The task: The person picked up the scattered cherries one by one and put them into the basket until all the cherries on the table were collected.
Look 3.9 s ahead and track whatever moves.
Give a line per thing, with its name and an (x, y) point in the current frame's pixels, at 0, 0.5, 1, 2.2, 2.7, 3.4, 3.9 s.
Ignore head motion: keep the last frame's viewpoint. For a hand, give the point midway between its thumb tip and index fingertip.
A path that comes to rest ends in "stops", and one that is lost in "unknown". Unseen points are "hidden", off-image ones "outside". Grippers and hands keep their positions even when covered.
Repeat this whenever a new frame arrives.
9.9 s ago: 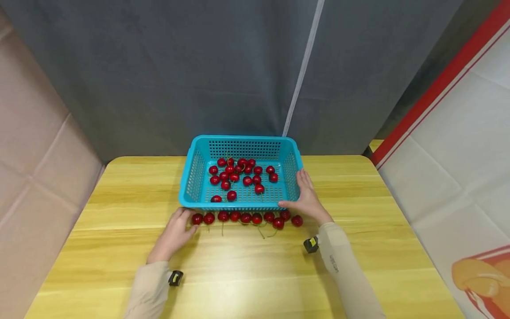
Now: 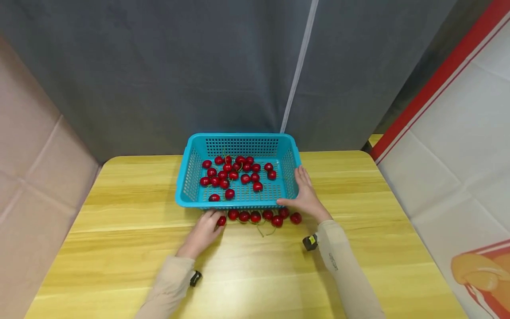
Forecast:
red cherry: (221, 221) (218, 226) (220, 207) (218, 157) (218, 160) (208, 161) (208, 161)
left hand: (222, 223) (220, 228) (222, 208) (219, 153) (223, 158) (233, 199) (243, 229)

